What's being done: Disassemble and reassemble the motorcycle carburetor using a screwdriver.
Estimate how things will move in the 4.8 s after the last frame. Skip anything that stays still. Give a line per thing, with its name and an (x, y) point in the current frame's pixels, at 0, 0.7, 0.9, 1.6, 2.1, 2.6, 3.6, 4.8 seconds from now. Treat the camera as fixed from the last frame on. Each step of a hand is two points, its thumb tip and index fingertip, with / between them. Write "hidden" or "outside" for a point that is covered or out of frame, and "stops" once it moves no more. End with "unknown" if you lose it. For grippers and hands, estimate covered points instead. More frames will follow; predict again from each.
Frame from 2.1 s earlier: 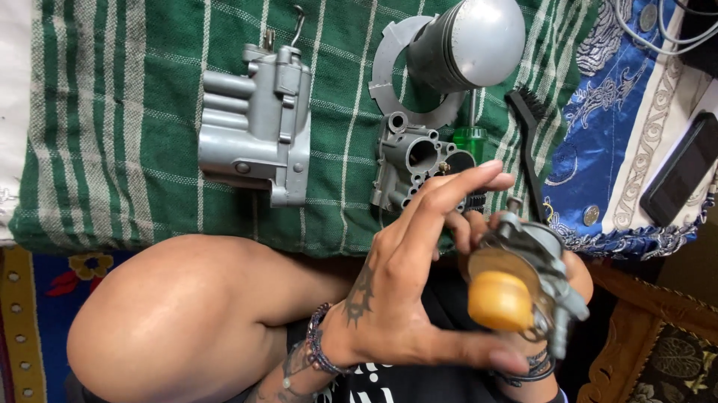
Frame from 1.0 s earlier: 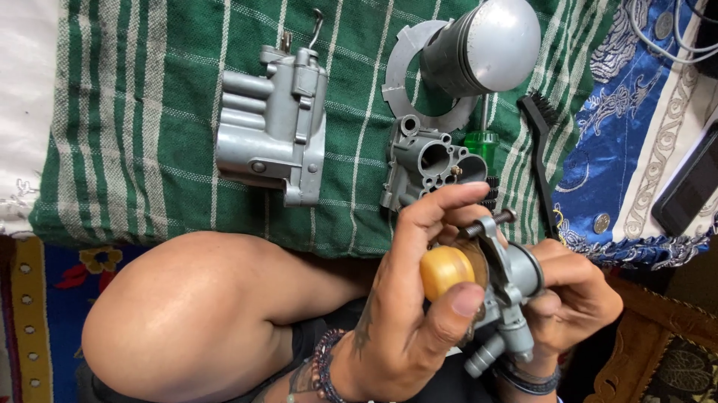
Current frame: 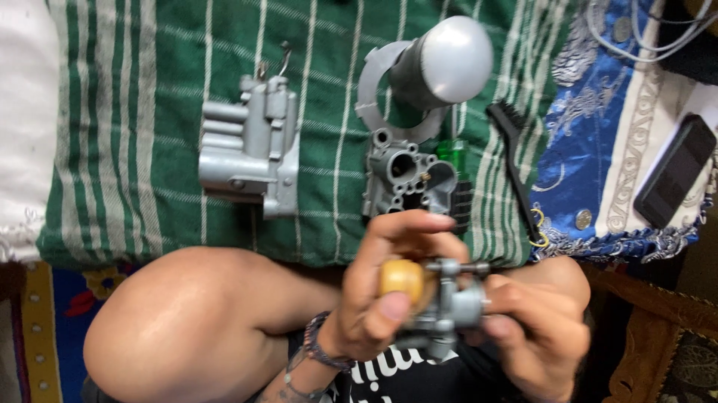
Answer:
carburetor float cover with yellow float: (438, 302) (422, 317) (421, 314) (411, 305) (391, 305) (394, 299) (380, 294) (366, 297)
long metal screw: hidden hidden (473, 326) (444, 324) (430, 324) (441, 315) (433, 315) hidden
left hand: (406, 299)/(441, 225) (391, 321)/(406, 250) (386, 317)/(399, 245) (375, 300)/(395, 234) (351, 294)/(373, 233) (357, 287)/(375, 225) (341, 277)/(361, 212) (323, 268)/(355, 206)
right hand: (490, 326)/(472, 320) (468, 317)/(453, 331) (445, 353)/(458, 291) (444, 331)/(448, 315) (437, 330)/(438, 314) (433, 320)/(438, 313) (453, 323)/(456, 312) (428, 217)/(445, 210)

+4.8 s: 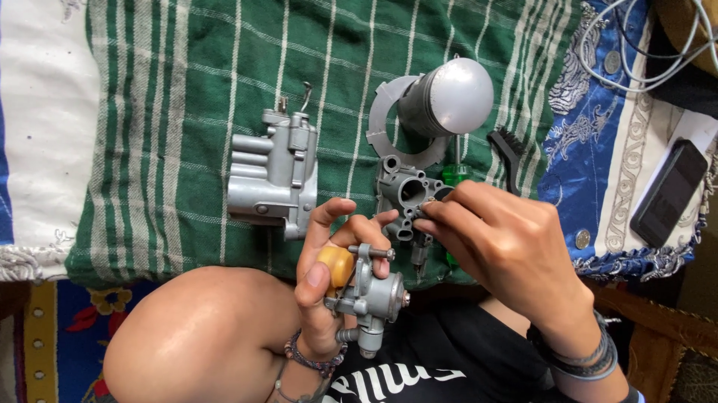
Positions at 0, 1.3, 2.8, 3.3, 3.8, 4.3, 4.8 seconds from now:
carburetor float cover with yellow float: (362, 291) (367, 285) (364, 288) (366, 287) (367, 287) (364, 283) (372, 277)
left hand: (323, 263)/(353, 209) (329, 258)/(356, 205) (328, 259)/(353, 208) (328, 259)/(354, 206) (326, 259)/(353, 206) (326, 255)/(352, 202) (342, 253)/(357, 202)
right hand: (420, 220)/(435, 215) (416, 222)/(426, 213) (418, 222)/(433, 212) (435, 217)/(436, 209) (420, 210)/(411, 201) (426, 190)/(434, 213) (435, 197)/(414, 199)

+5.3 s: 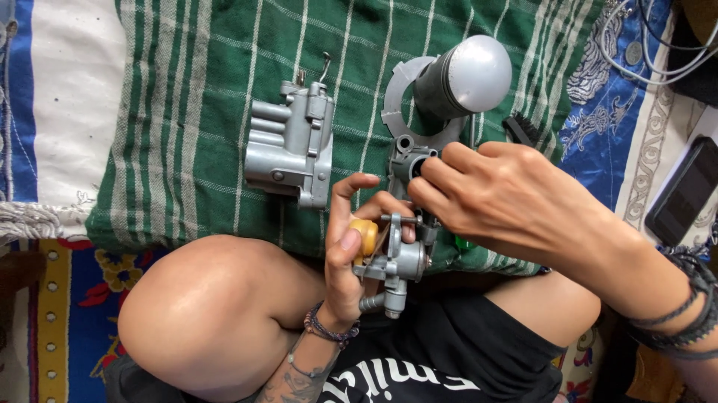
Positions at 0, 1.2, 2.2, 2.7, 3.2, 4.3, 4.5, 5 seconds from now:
carburetor float cover with yellow float: (388, 259) (388, 273) (361, 290) (361, 286) (360, 279) (377, 269) (500, 242) (589, 217)
left hand: (359, 231)/(374, 185) (354, 239)/(373, 191) (312, 258)/(339, 208) (314, 258)/(339, 208) (313, 251)/(338, 197) (330, 273)/(340, 199) (502, 286)/(494, 149) (566, 300)/(577, 143)
right hand: (444, 178)/(459, 199) (416, 219)/(463, 194) (480, 203)/(456, 213) (451, 222)/(425, 210) (432, 194)/(449, 200) (501, 193)/(514, 161) (680, 347)/(558, 192) (615, 255)/(592, 191)

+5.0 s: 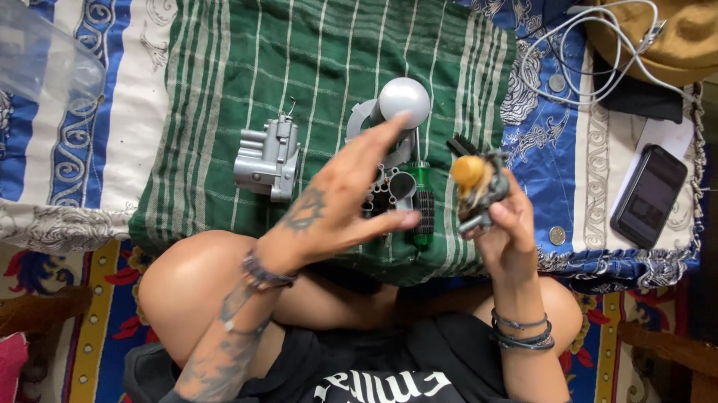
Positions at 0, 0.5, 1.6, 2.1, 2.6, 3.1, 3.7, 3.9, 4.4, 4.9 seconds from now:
carburetor float cover with yellow float: (480, 188) (481, 181) (475, 175) (450, 191) (442, 187) stops
grey carburetor body with round bores: (390, 190) (385, 206) (378, 212) (380, 211) (377, 205) (373, 197) (360, 195) (357, 198) stops
long metal screw: hidden hidden (354, 256) (357, 253) (357, 244) (355, 240) (353, 235) (352, 233) hidden hidden
left hand: (422, 219)/(406, 116) (342, 216)/(369, 186) (342, 226)/(358, 218) (336, 234)/(360, 210) (341, 243)/(360, 196) (340, 218)/(361, 194) (340, 224)/(349, 187) (342, 233)/(349, 189) (345, 230)/(346, 188) (344, 246)/(346, 191)
right hand: (491, 208)/(481, 170) (496, 199)/(489, 165) (481, 192)/(500, 168) (456, 204)/(467, 183) (447, 204)/(456, 201) (353, 235)/(362, 246) (355, 235)/(356, 253) (337, 239)/(371, 253) (355, 233)/(354, 248) (343, 246)/(362, 231)

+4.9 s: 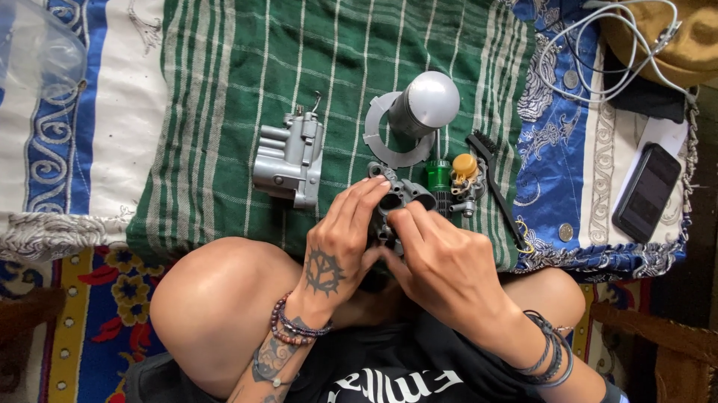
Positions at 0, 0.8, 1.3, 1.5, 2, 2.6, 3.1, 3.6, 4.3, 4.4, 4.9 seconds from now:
grey carburetor body with round bores: (402, 197) (402, 198) (409, 198) (418, 197) (427, 197) (418, 195) (427, 201) (442, 170) (414, 195) stops
long metal screw: hidden hidden (393, 242) (399, 241) (414, 240) (467, 175) (465, 188) (463, 204) (442, 212) (439, 213) (424, 220)
left hand: (375, 241)/(386, 184) (367, 242)/(388, 184) (387, 232)/(393, 183) (398, 224)/(401, 184) (420, 230)/(405, 196) (402, 197)/(395, 187) (371, 179)/(379, 170) (418, 140)/(407, 135) (386, 176)/(417, 183) stops
right hand: (378, 242)/(402, 227) (376, 253)/(416, 245) (381, 253)/(413, 233) (398, 228)/(424, 247) (403, 242)/(423, 250) (478, 173)/(477, 163) (507, 241)/(518, 241) (482, 204)/(482, 197) (440, 229)/(447, 226) (446, 254)/(445, 231) (436, 237)/(430, 224)

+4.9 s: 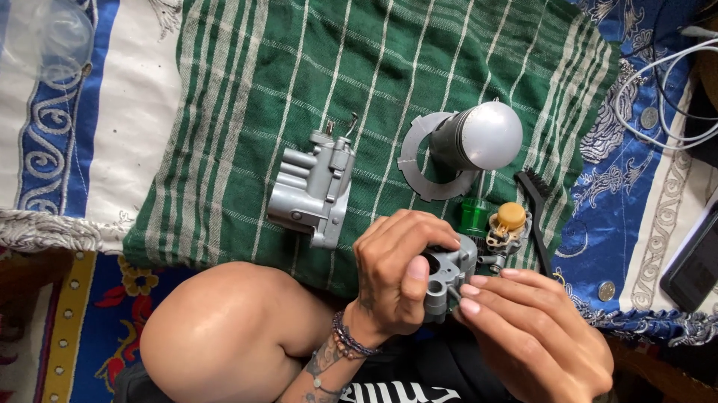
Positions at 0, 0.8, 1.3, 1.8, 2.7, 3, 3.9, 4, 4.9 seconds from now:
grey carburetor body with round bores: (449, 276) (454, 274) (454, 277) (454, 277) (461, 284) (460, 281) (462, 283) (460, 283) (437, 264)
long metal screw: (454, 296) (472, 311) (472, 314) (467, 312) (478, 316) (476, 316) (482, 321) (477, 318) hidden
left hand: (421, 257)/(450, 251) (431, 266)/(455, 257) (429, 267)/(453, 259) (428, 267)/(453, 259) (447, 283)/(461, 266) (444, 276)/(459, 263) (445, 280)/(460, 267) (440, 276)/(458, 267) (384, 191)/(438, 214)
right hand: (466, 323)/(460, 302) (453, 313)/(478, 311) (449, 353)/(482, 319) (476, 326)/(475, 325) (479, 326)/(484, 314) (490, 350)/(480, 319) (472, 318)/(486, 314) (478, 316)/(487, 321) (481, 297)/(484, 243)

